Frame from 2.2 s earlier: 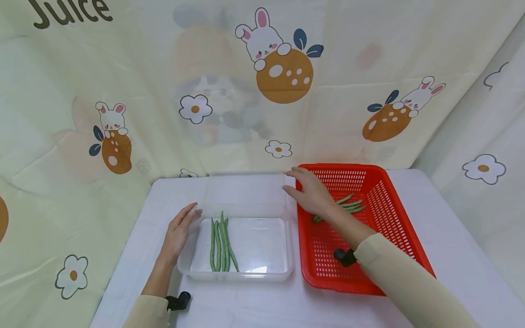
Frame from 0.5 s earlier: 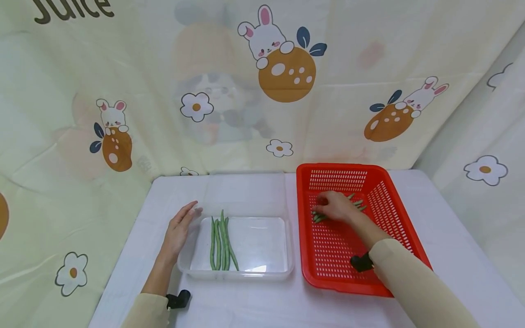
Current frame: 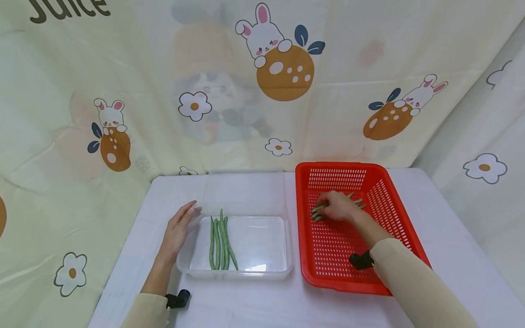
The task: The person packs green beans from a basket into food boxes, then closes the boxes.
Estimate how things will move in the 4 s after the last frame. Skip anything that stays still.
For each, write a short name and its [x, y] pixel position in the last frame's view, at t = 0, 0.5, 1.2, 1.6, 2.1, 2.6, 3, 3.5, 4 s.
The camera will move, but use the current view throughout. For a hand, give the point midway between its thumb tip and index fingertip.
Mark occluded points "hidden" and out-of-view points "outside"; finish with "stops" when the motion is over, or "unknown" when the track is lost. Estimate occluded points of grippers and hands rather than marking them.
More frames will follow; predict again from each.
green bean: [334, 202] [332, 201] [322, 185] [314, 193] [304, 192] [286, 185] [272, 190] [260, 196] [250, 200]
right hand: [323, 208] [321, 200] [317, 175] [311, 169] [301, 163] [285, 159] [270, 165] [259, 169] [248, 174]

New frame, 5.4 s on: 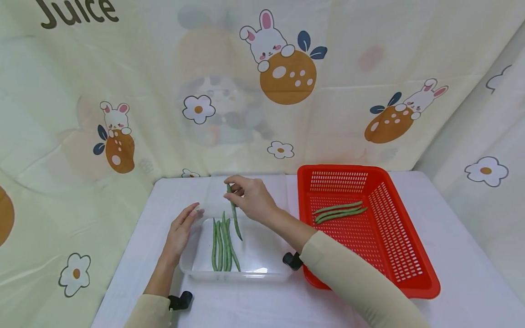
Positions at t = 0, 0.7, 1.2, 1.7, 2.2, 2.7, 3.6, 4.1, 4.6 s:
green bean: [235, 212] [232, 218] [225, 223] [223, 232] [220, 238] [223, 240] [224, 244] stops
right hand: [234, 191] [232, 195] [229, 200] [226, 208] [224, 218] [228, 218] [222, 210] [232, 199] [244, 192]

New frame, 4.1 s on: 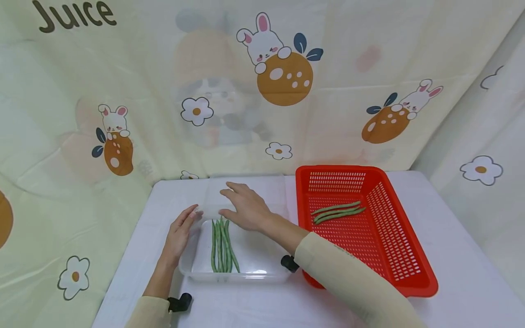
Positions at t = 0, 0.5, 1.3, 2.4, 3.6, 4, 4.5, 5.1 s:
green bean: [336, 207] [336, 207] [336, 207] [336, 207] [337, 207] [335, 205] [324, 198] [301, 202]
right hand: [231, 200] [242, 193] [274, 183] [314, 202] [321, 213] [318, 206] [311, 187] [286, 179]

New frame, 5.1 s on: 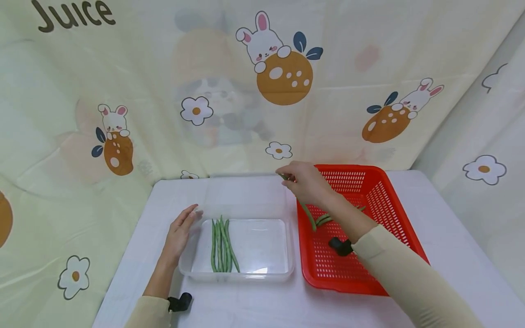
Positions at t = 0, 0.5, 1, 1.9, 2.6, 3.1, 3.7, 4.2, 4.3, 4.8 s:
green bean: [301, 201] [270, 203] [245, 217] [229, 235] [232, 242] [238, 245] stops
right hand: [286, 178] [261, 177] [243, 191] [228, 209] [234, 217] [234, 201] [276, 184] [307, 188] [311, 191] [321, 212]

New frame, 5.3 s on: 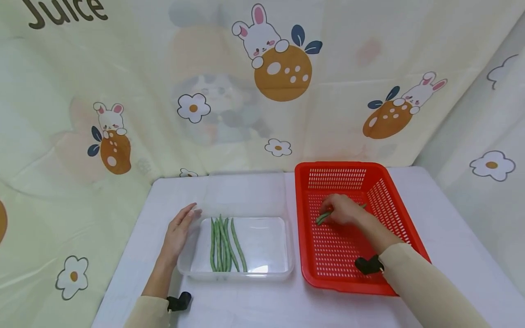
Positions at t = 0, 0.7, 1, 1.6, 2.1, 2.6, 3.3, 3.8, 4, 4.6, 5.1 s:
green bean: [338, 210] [337, 206] [336, 205] [323, 194] [280, 195] [241, 213] [233, 231] [236, 237] [237, 240] [236, 245] [237, 244]
right hand: [328, 216] [327, 208] [328, 204] [316, 179] [278, 170] [236, 191] [231, 213] [234, 217] [235, 219] [240, 226] [240, 226]

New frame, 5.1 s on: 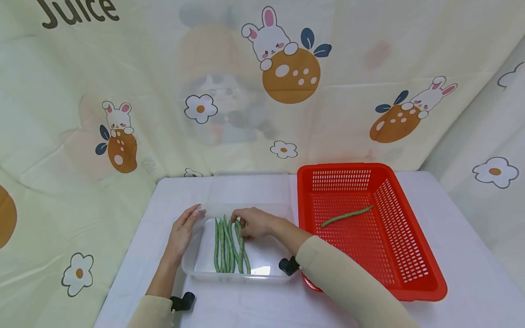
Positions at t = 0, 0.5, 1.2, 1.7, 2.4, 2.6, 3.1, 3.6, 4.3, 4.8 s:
right hand: [245, 227] [244, 225] [240, 216] [242, 202] [272, 195] [285, 189] [309, 187] [317, 195] [323, 218] [328, 222]

